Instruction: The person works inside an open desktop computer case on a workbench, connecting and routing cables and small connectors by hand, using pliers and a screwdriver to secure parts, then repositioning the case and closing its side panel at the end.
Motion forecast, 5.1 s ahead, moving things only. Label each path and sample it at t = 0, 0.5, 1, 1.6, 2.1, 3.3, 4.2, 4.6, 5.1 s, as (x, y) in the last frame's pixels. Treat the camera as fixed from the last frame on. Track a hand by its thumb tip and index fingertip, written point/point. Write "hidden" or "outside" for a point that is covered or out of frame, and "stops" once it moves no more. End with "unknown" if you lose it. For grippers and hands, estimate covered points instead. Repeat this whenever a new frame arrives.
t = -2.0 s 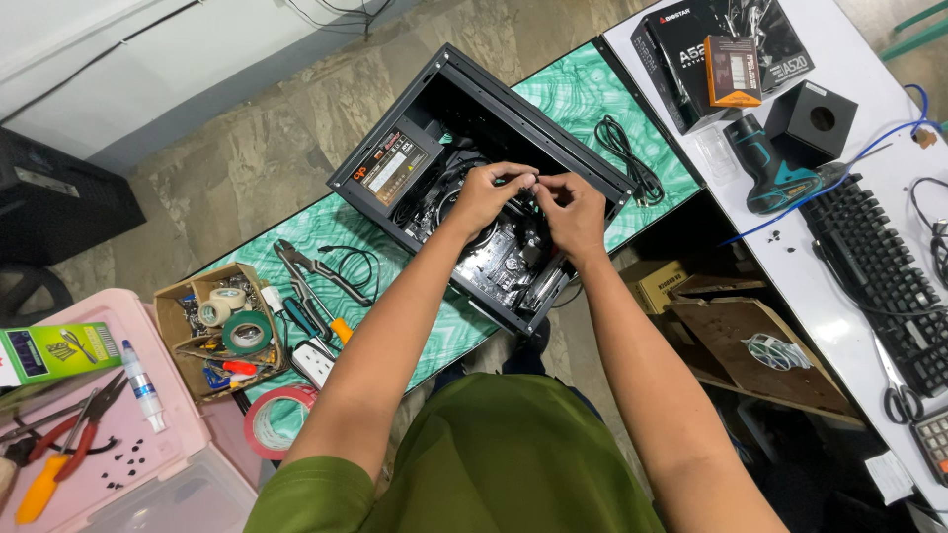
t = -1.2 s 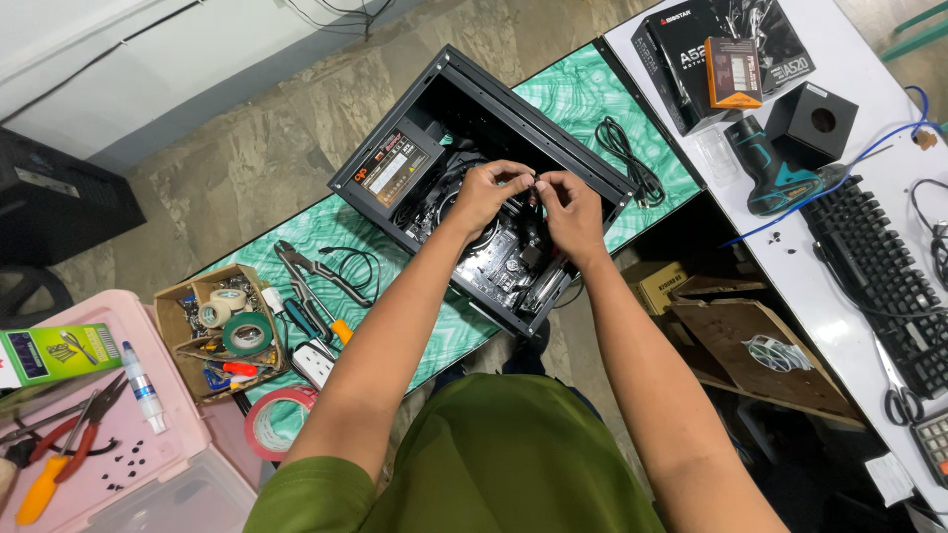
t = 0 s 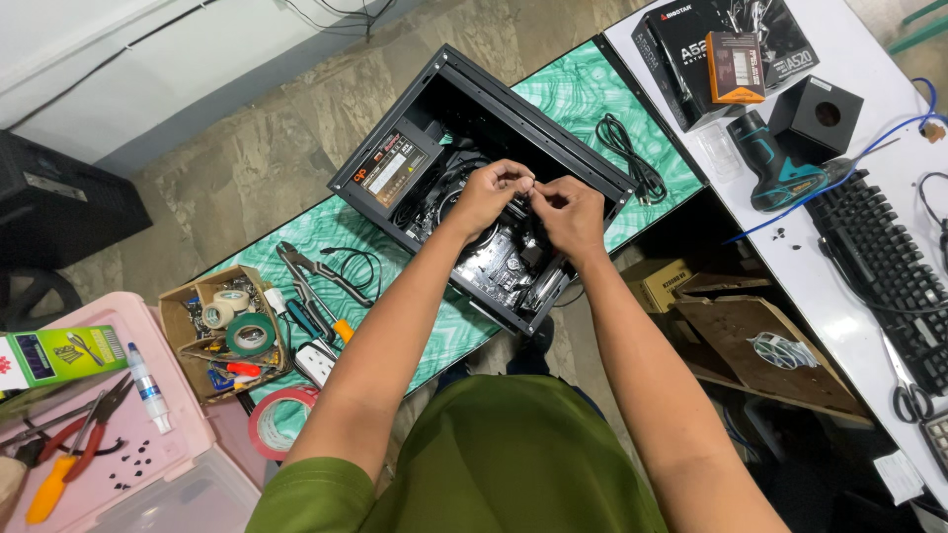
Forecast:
thin black cables with small connectors: (529, 190) (527, 188) (535, 186) (540, 186) (538, 188) (546, 191) (550, 194) (558, 197) (566, 192)
left hand: (529, 183)/(531, 176) (528, 179)/(530, 174) (529, 182)/(535, 173) (534, 189)/(539, 181) (535, 182)/(536, 178) (540, 186)/(541, 180) (540, 187)/(541, 181) (549, 192)/(552, 184) (559, 184)/(557, 181)
right hand: (531, 192)/(538, 190) (531, 192)/(533, 183) (540, 186)/(541, 181) (546, 187)/(546, 179) (539, 191)/(542, 181) (550, 193)/(551, 184) (552, 196)/(551, 186) (558, 197)/(558, 187) (568, 196)/(570, 187)

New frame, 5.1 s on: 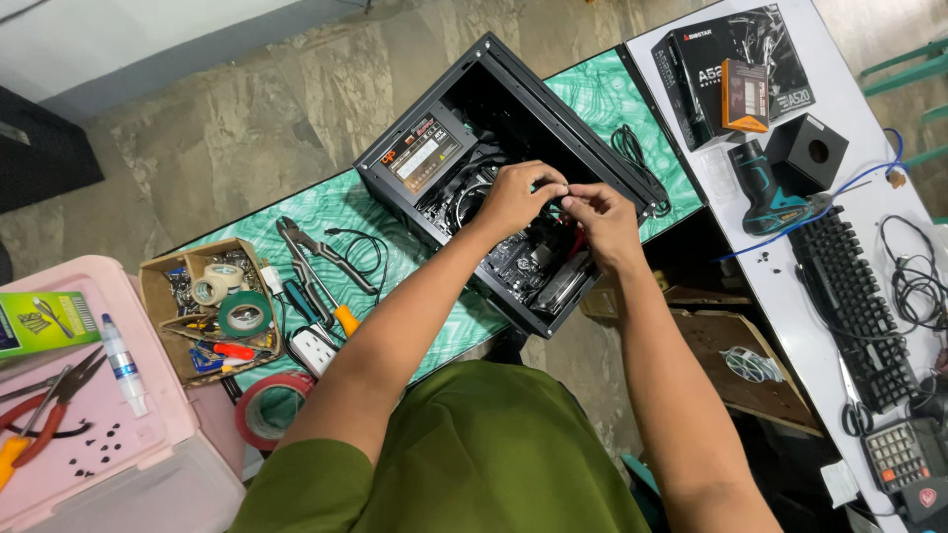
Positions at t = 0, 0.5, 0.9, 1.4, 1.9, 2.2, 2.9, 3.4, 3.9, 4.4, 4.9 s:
thin black cables with small connectors: (566, 195) (586, 202) (591, 204) (607, 202) (630, 244) (627, 244) (652, 219) (607, 257) hidden hidden hidden
left hand: (561, 187)/(559, 183) (581, 204)/(573, 201) (586, 204)/(580, 205) (659, 250)/(594, 245) (699, 320)/(627, 273) (705, 342)/(649, 289) (645, 275)/(648, 283) (570, 224)/(612, 260) (589, 269)/(586, 259) (575, 251)/(575, 258) (563, 264)/(566, 260)
right hand: (567, 200)/(568, 191) (593, 207)/(594, 196) (599, 208)/(602, 198) (610, 206)/(613, 196) (640, 252)/(635, 243) (633, 245)/(628, 238) (654, 218)/(665, 226) (613, 243)/(619, 241) (599, 250)/(604, 252) (588, 245)/(597, 244) (580, 247)/(591, 244)

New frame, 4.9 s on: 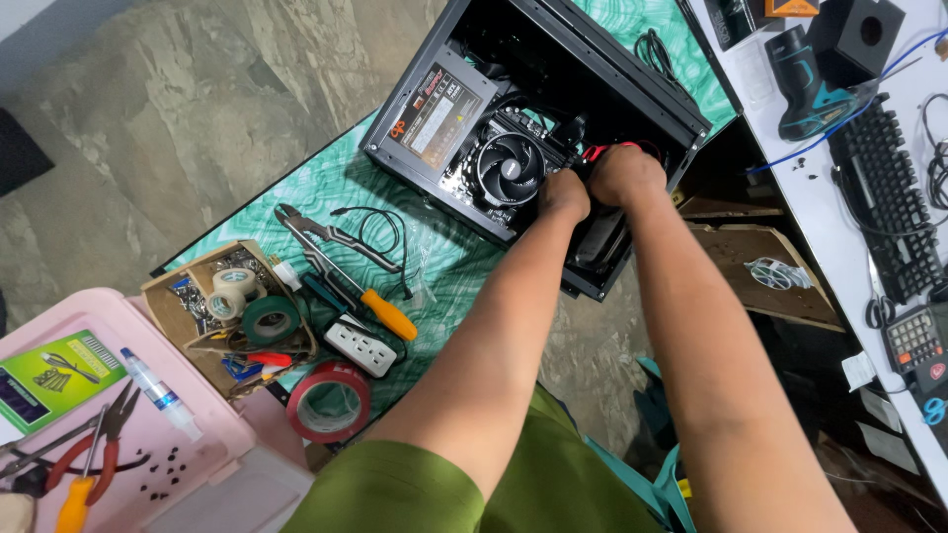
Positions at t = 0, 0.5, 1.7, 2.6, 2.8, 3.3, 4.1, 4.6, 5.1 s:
thin black cables with small connectors: hidden hidden hidden hidden hidden hidden (588, 149) (614, 143) (627, 149)
left hand: (573, 190)/(575, 185) (571, 179)/(575, 176) (556, 187)/(559, 183) (555, 199)/(558, 188) (554, 200)/(557, 190) (543, 136)/(548, 136) (581, 142)/(592, 130) (616, 137)/(618, 130) (623, 185)/(623, 179)
right hand: (595, 174)/(605, 168) (585, 184)/(583, 167) (601, 153)/(598, 144) (586, 175)/(591, 176) (586, 178)/(591, 178) (606, 187)/(608, 182) (594, 148)/(598, 147) (616, 143)/(623, 140) (624, 148)/(624, 139)

